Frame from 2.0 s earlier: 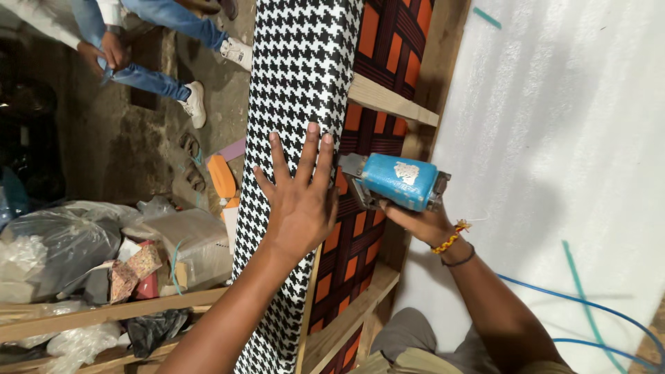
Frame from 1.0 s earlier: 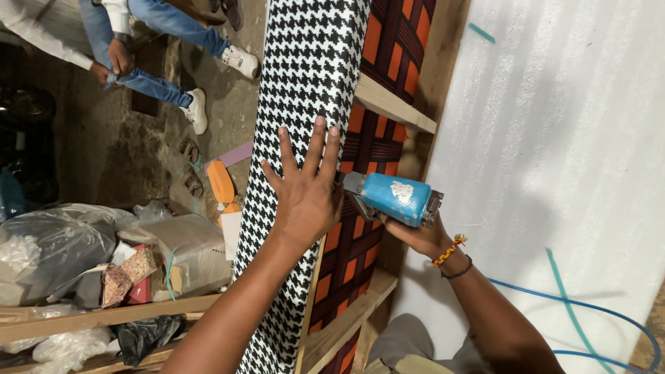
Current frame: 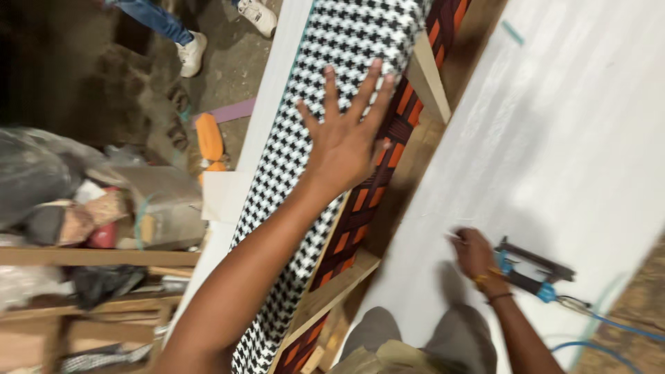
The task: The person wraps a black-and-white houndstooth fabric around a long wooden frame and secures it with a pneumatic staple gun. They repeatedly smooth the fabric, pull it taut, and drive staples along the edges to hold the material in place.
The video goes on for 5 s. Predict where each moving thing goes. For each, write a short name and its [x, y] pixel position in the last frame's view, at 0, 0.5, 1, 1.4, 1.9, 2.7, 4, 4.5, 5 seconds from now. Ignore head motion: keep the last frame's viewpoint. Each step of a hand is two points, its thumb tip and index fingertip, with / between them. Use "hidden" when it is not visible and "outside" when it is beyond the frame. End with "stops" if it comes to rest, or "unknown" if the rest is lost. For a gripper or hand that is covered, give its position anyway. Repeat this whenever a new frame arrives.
blue pneumatic staple gun: [528, 272] [528, 272] [528, 272] [528, 272] [528, 272] [528, 272] [516, 273] [480, 240] [392, 187]
black-and-white houndstooth fabric: [317, 166] [359, 169] [379, 164] [380, 153] [369, 172] [360, 156] [297, 158] stops
left hand: [385, 141]/[389, 76] [315, 129]/[318, 103] [311, 138]/[333, 108] [310, 115]/[330, 88] [341, 121]/[337, 74] [392, 137]/[399, 93] [334, 181]/[349, 143] [331, 182]/[344, 136] [336, 186]/[342, 124]
right hand: [451, 233]/[455, 230] [405, 146]/[413, 164] [467, 109]/[458, 135] [467, 110]/[451, 140] [464, 126]/[444, 134] [429, 133]/[412, 139] [495, 288]/[513, 276] [477, 265]/[484, 256] [374, 212]/[376, 198]

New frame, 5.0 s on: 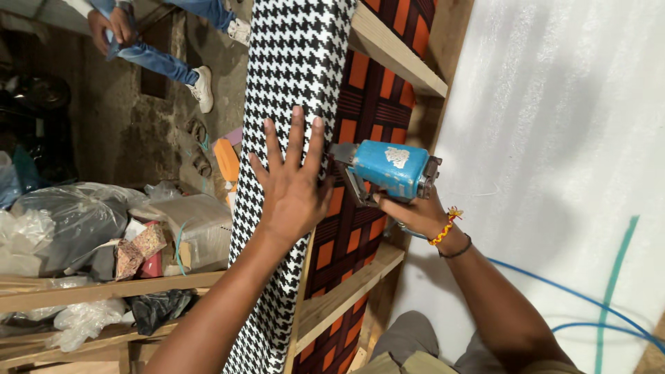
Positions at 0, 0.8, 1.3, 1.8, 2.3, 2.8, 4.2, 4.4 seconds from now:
blue pneumatic staple gun: [388, 171] [384, 201] [514, 226] [533, 296] [489, 316] stops
black-and-white houndstooth fabric: [283, 166] [284, 168] [283, 168] [276, 212] [310, 227] [347, 205] [333, 221] [338, 211]
left hand: [331, 182]/[318, 118] [325, 184]/[318, 112] [334, 183]/[320, 113] [342, 178]/[316, 107] [302, 128]/[275, 82] [293, 175]/[305, 144] [231, 124]/[210, 88] [357, 191]/[353, 149]
right hand: [380, 201]/[379, 187] [382, 228]/[382, 210] [522, 253]/[514, 235] [527, 304]/[527, 301] [355, 206]/[359, 209] [380, 156]/[371, 172] [402, 167]/[387, 165] [398, 165]/[385, 171]

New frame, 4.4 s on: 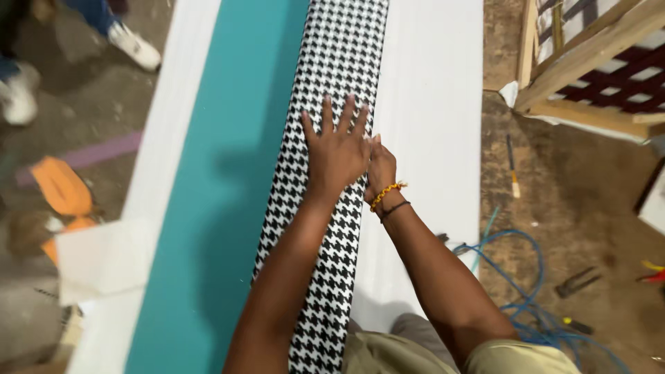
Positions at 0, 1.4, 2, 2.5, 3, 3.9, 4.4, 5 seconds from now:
blue pneumatic staple gun: [447, 245] [447, 245] [419, 265] [387, 194] [372, 173] [384, 234] [430, 297] [437, 284]
black-and-white houndstooth fabric: [324, 177] [307, 149] [309, 150] [308, 161] [308, 162] [303, 168] [305, 182] [303, 210]
left hand: [368, 139]/[362, 111] [329, 178]/[330, 137] [322, 188]/[330, 139] [329, 185]/[337, 143] [325, 187]/[335, 132] [327, 192]/[333, 129] [328, 192]/[332, 130] [343, 127]/[324, 94]
right hand: [377, 134]/[360, 145] [372, 214]/[373, 221] [415, 272]/[415, 272] [377, 225]/[374, 209] [353, 206]/[349, 185] [401, 252]/[398, 235] [434, 298]/[430, 298] [354, 195]/[351, 203]

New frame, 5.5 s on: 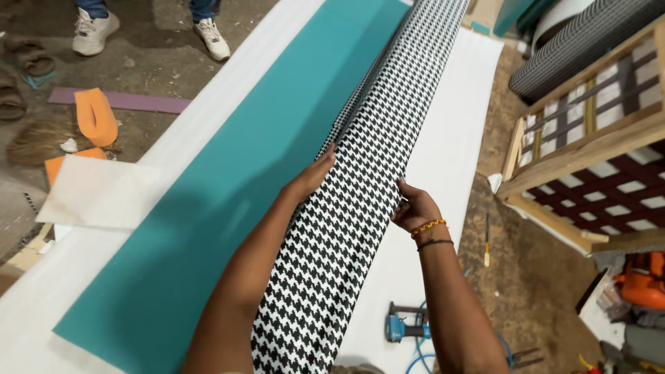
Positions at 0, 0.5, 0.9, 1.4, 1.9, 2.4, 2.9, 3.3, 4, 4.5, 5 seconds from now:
blue pneumatic staple gun: [405, 324] [405, 324] [405, 324] [405, 324] [405, 324] [405, 324] [405, 324] [396, 335] [354, 259] [350, 220] [343, 242]
black-and-white houndstooth fabric: [353, 187] [350, 192] [350, 202] [358, 192] [361, 171] [345, 184] [343, 176] [348, 172] [345, 175] [346, 177] [344, 182]
left hand: [334, 152]/[332, 141] [340, 148]/[339, 136] [355, 127]/[340, 98] [377, 143]/[365, 117] [370, 127]/[359, 105] [393, 187]/[396, 166] [365, 198]/[376, 177] [353, 198]/[368, 176] [350, 201]/[367, 166] [351, 203]/[371, 161] [348, 210]/[372, 159]
right hand: [404, 177]/[401, 189] [409, 178]/[398, 195] [410, 184]/[395, 190] [406, 183]/[389, 185] [401, 181]/[383, 190] [392, 184]/[374, 182] [380, 261]/[379, 271] [402, 329]/[403, 323] [374, 273]/[373, 262] [361, 230]/[361, 215] [355, 252]/[358, 236]

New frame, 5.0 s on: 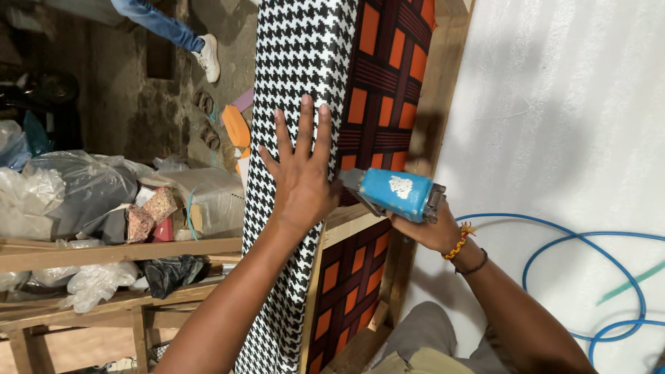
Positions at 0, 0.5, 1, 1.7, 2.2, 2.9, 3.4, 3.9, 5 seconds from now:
blue pneumatic staple gun: [395, 195] [460, 229] [588, 316] [604, 315] stops
black-and-white houndstooth fabric: [294, 166] [291, 166] [298, 199] [306, 226] [350, 191] [360, 186] [358, 189] [358, 190] [356, 144]
left hand: [337, 183]/[324, 105] [344, 181]/[325, 109] [329, 180]/[288, 129] [333, 134]/[297, 84] [284, 186]/[300, 152] [291, 168]/[305, 132] [279, 153]/[282, 115] [287, 137]/[275, 95] [295, 106]/[296, 73]
right hand: [391, 218]/[392, 194] [479, 252]/[484, 226] [583, 325]/[578, 315] [384, 210]/[385, 205] [400, 147]/[395, 153] [419, 121]/[418, 155] [437, 127]/[433, 158] [432, 148]/[420, 155] [413, 149]/[409, 162]

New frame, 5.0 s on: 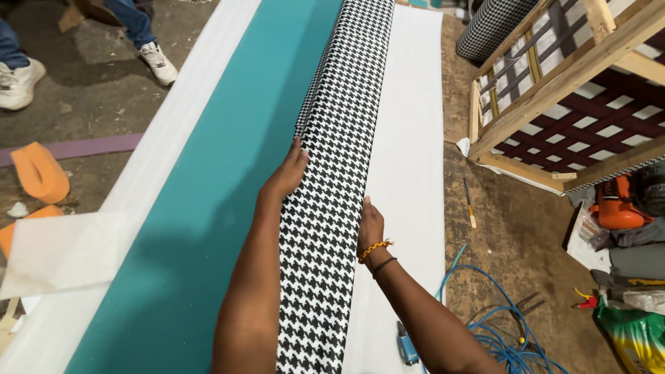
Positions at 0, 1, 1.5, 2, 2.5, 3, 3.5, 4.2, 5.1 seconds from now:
blue pneumatic staple gun: [407, 345] [407, 345] [407, 345] [407, 345] [411, 348] [370, 298] [337, 240] [347, 259] [356, 286]
black-and-white houndstooth fabric: [330, 187] [314, 216] [302, 217] [316, 201] [314, 212] [310, 221] [312, 215] [307, 221] [307, 222]
left hand: [310, 146]/[298, 130] [311, 169]/[298, 146] [350, 215]/[352, 187] [336, 221]/[342, 186] [322, 228]/[330, 188] [324, 231]/[331, 190] [325, 231]/[336, 190] [325, 248]/[334, 185] [326, 246]/[336, 185]
right hand: [369, 195]/[355, 208] [356, 204]/[345, 220] [344, 211]/[330, 210] [375, 298]/[379, 300] [409, 352]/[411, 349] [382, 315]/[379, 304] [340, 260]/[337, 249] [349, 278]/[348, 265] [367, 306]/[365, 288]

